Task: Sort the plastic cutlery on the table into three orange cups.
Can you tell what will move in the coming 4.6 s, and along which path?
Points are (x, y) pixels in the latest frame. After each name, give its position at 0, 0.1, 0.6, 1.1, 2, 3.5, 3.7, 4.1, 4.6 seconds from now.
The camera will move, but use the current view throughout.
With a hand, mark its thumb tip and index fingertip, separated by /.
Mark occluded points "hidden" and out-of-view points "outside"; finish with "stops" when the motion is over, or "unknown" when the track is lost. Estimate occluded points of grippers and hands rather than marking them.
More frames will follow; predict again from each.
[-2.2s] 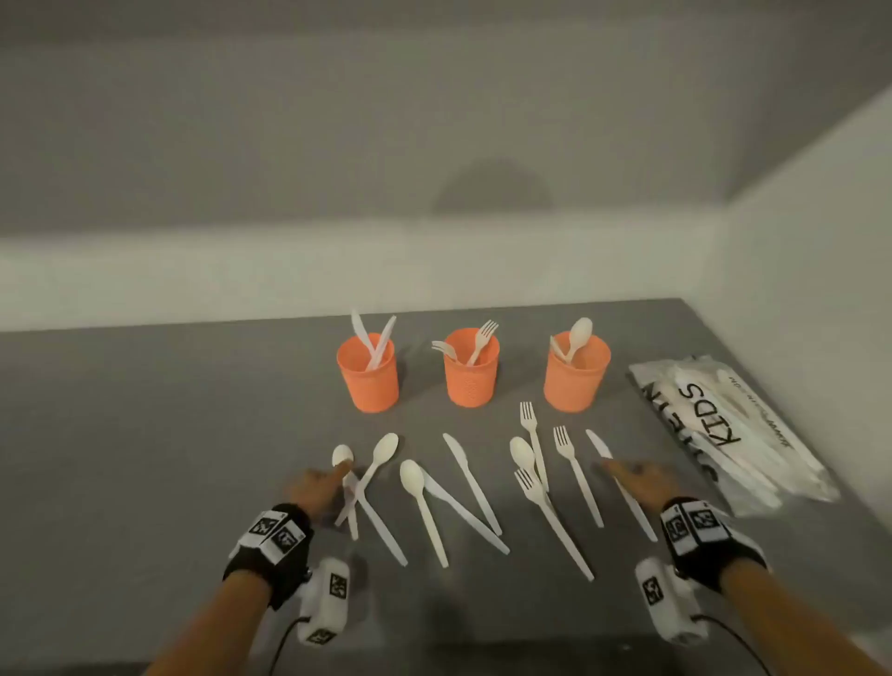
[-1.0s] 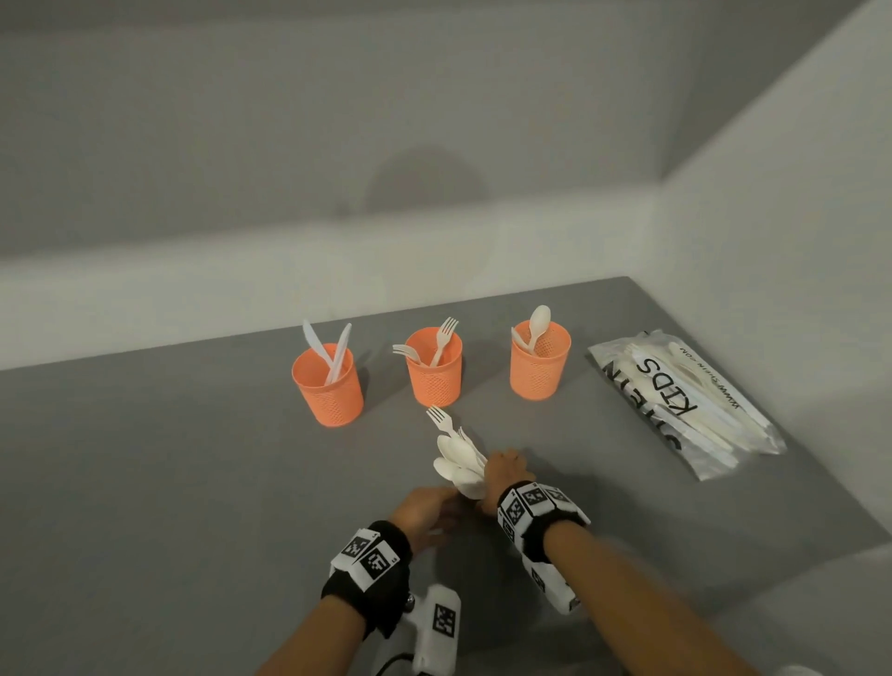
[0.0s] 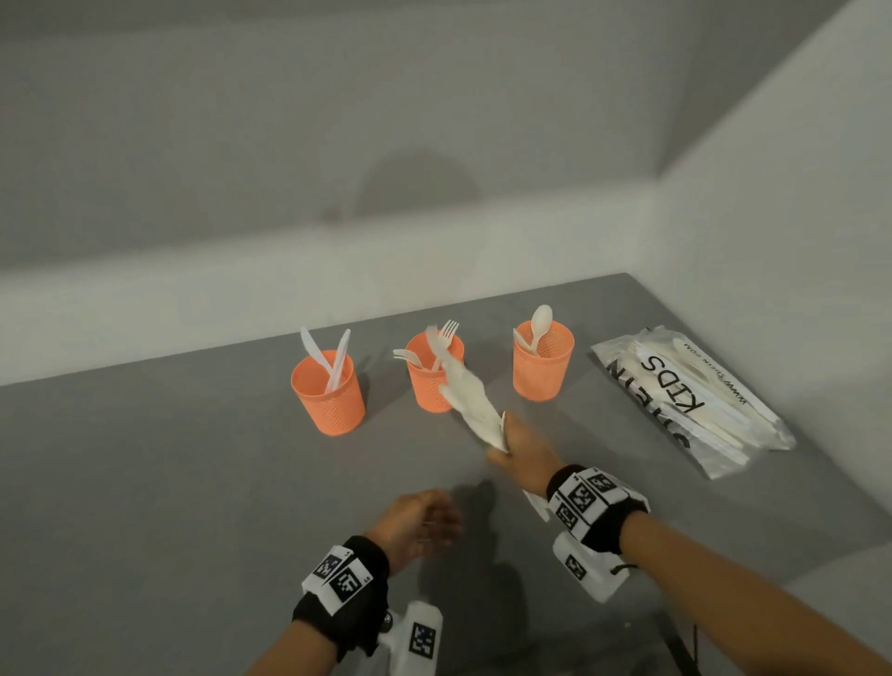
bunch of white plastic spoons and mixed cutlery: (481, 415) (493, 393) (476, 367) (484, 363) (511, 371) (466, 368) (463, 366) (436, 375) (430, 386)
bunch of white plastic knives: hidden hidden hidden hidden hidden hidden hidden (420, 329) (350, 280)
left hand: (445, 492)/(456, 504) (460, 478)/(475, 493) (458, 420)/(485, 423) (444, 392)/(472, 400) (474, 337)/(480, 346) (463, 396)/(487, 414) (404, 370)/(416, 370) (430, 320)/(421, 326) (310, 223)/(336, 238)
right hand: (482, 447)/(492, 436) (481, 411)/(483, 407) (458, 395)/(457, 375) (465, 390)/(470, 384) (492, 346)/(480, 359) (445, 400)/(446, 391) (450, 389)/(449, 384) (422, 396)/(422, 372) (424, 411)/(420, 393)

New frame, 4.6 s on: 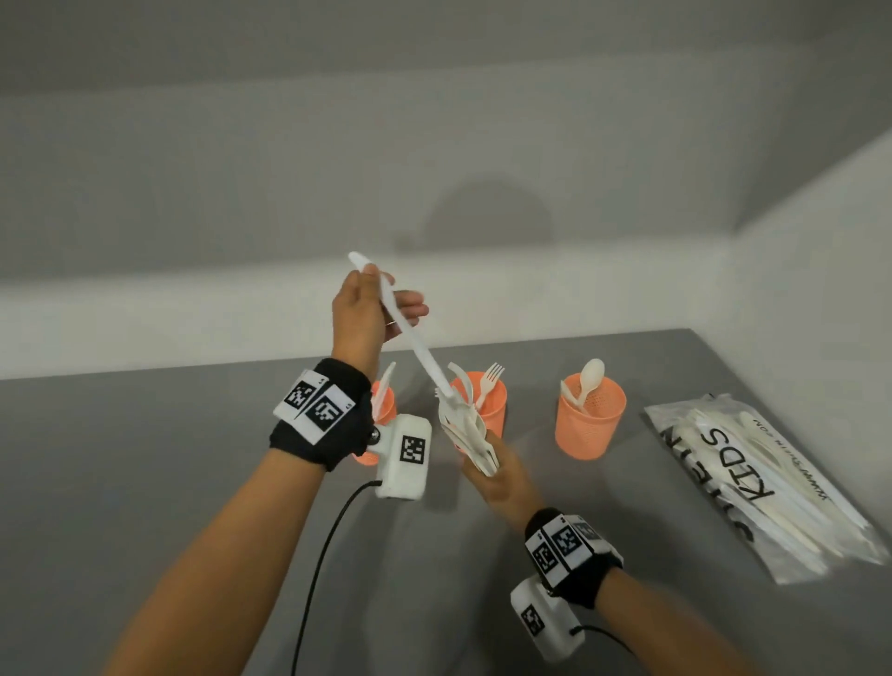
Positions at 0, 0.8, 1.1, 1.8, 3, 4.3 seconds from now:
bunch of white plastic spoons and mixed cutlery: (468, 432) (476, 437) (473, 439) (471, 435) (467, 437) (486, 425)
bunch of white plastic knives: (401, 323) (417, 374) (411, 370) (372, 333) (363, 395) (352, 379)
left hand: (371, 265)/(393, 282) (433, 375)/(440, 393) (410, 360)/(417, 369) (395, 317)/(400, 335) (376, 345)/(384, 372) (322, 327)/(343, 351)
right hand: (459, 459)/(457, 439) (448, 443)/(445, 447) (445, 452)/(446, 458) (448, 457)/(433, 441) (454, 461)/(439, 445) (462, 421)/(453, 418)

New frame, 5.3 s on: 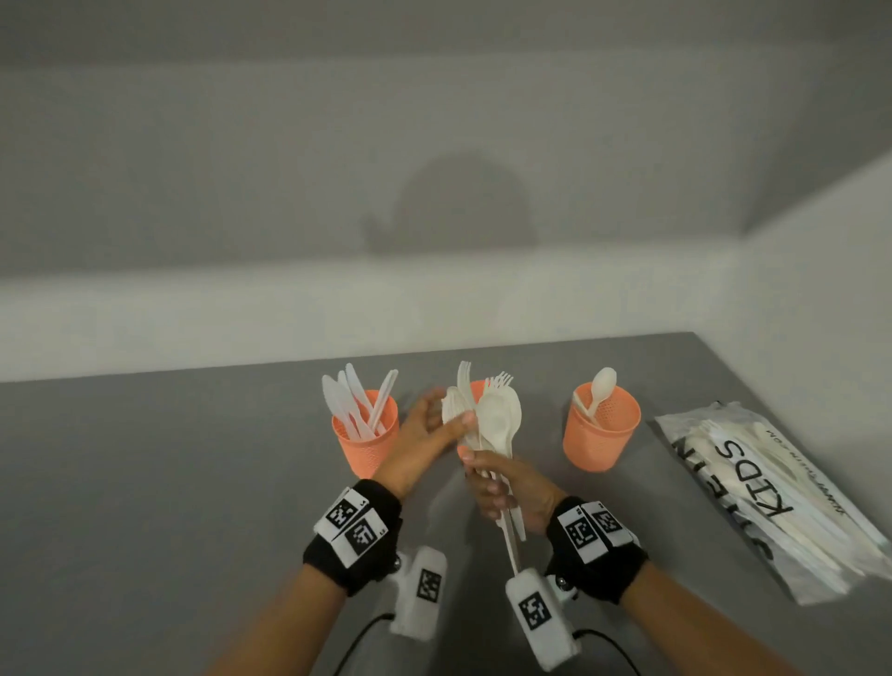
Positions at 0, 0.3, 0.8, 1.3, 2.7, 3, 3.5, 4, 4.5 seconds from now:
bunch of white plastic spoons and mixed cutlery: (492, 449) (478, 458) (492, 429) (493, 433) (521, 460) (524, 460) (516, 444) (605, 402) (618, 362)
bunch of white plastic forks: hidden hidden (474, 409) (478, 418) (458, 384) (469, 385) (457, 405) (434, 348) (481, 368)
left hand: (480, 416)/(463, 394) (503, 437)/(499, 437) (506, 417)/(485, 418) (479, 431)/(481, 443) (497, 389)/(494, 391) (493, 392)/(494, 409) (491, 379)/(487, 406) (440, 325)/(451, 330) (493, 357)/(496, 377)
right hand: (459, 455)/(472, 473) (453, 483)/(453, 500) (469, 444)/(473, 425) (478, 443)/(471, 441) (492, 467)/(485, 456) (492, 469)/(485, 462) (496, 459)/(482, 453) (570, 410)/(592, 425) (589, 356)/(603, 368)

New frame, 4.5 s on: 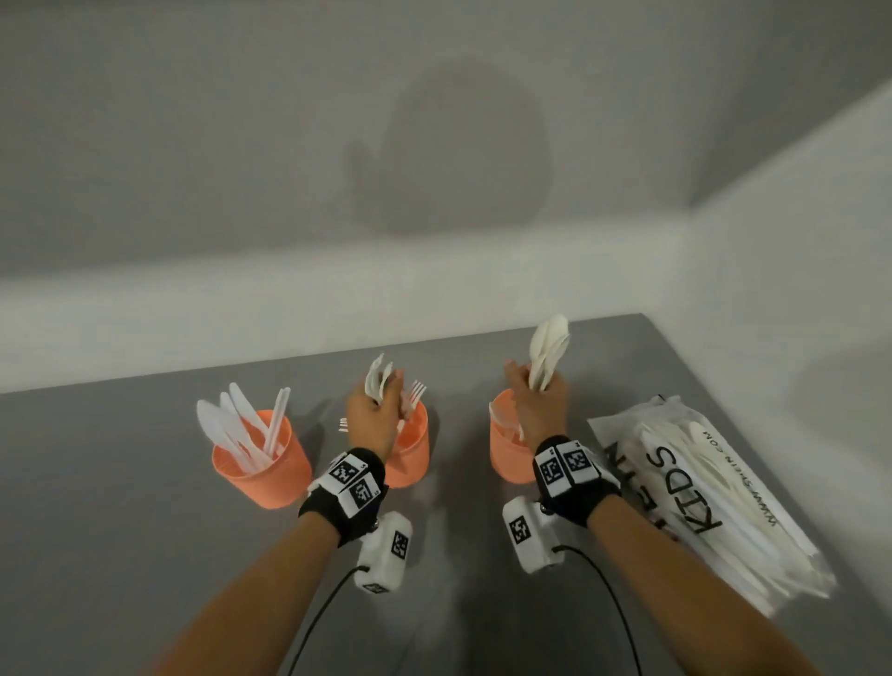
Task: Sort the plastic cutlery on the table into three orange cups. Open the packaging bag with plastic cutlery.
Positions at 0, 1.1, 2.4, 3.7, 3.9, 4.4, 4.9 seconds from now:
bunch of white plastic spoons and mixed cutlery: (544, 365) (517, 419) stops
bunch of white plastic forks: (379, 386) (400, 417) stops
clear printed zip bag: (708, 499) hidden hidden hidden (400, 580) (387, 603) (394, 569)

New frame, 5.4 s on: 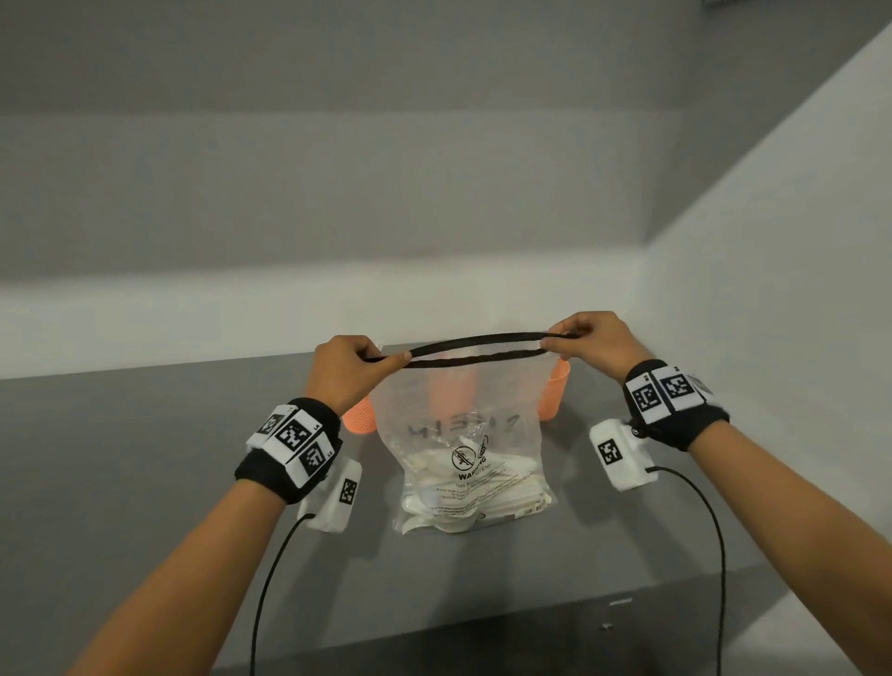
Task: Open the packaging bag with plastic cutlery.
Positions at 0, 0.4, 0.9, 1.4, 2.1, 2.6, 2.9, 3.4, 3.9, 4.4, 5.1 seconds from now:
clear printed zip bag: (468, 438) (477, 449) (470, 465) (478, 465) (480, 476) (476, 479) (474, 483) (472, 480) (473, 489) (470, 485) (461, 492)
left hand: (408, 349)/(380, 370) (417, 416)/(404, 409) (387, 381)/(396, 376) (439, 447)/(425, 450) (431, 426)/(442, 432) (402, 440)/(414, 450) (415, 437)/(439, 443) (426, 453)/(423, 479) (455, 461)/(428, 435) (432, 421)/(433, 442) (435, 513)/(428, 497)
right hand: (541, 342)/(549, 338) (549, 338)/(547, 337) (519, 441)/(529, 453) (538, 366)/(526, 370) (527, 440)/(523, 451) (519, 412)/(511, 424) (503, 489)/(526, 491) (528, 433)/(517, 431) (494, 451)/(511, 440) (504, 420)/(492, 440) (497, 514)/(483, 491)

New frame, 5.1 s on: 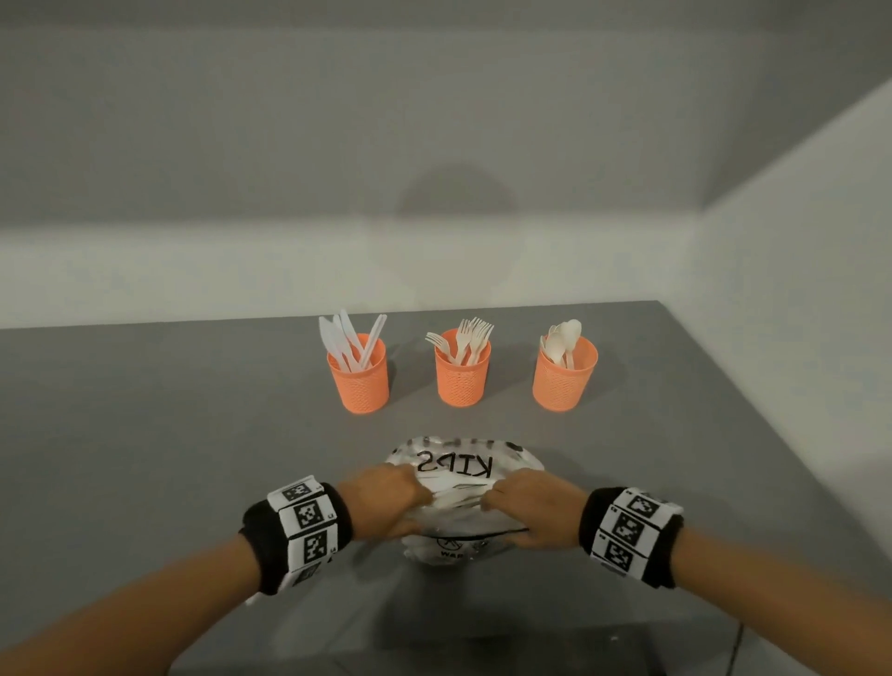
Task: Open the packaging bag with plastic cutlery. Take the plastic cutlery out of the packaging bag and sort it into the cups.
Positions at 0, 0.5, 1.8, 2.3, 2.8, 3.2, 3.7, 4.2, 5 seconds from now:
clear printed zip bag: (460, 498) (469, 471) (483, 467) (504, 469) (653, 477) (698, 471) (701, 456) (667, 431) (667, 431)
stacked bundle of white plastic cutlery: hidden hidden (456, 461) (473, 455) (616, 449) (652, 442) (682, 426) (682, 353) (497, 348)
left hand: (428, 522)/(424, 499) (411, 480)/(418, 471) (414, 463)/(423, 426) (430, 449)/(452, 419) (591, 426)/(606, 400) (624, 410)/(659, 392) (637, 404)/(654, 377) (589, 372)/(599, 370) (473, 387)/(496, 404)
right hand: (499, 527)/(485, 497) (520, 473)/(521, 459) (473, 496)/(471, 439) (493, 484)/(483, 434) (614, 481)/(629, 442) (645, 473)/(650, 443) (661, 450)/(670, 431) (649, 365)/(656, 371) (469, 357)/(473, 355)

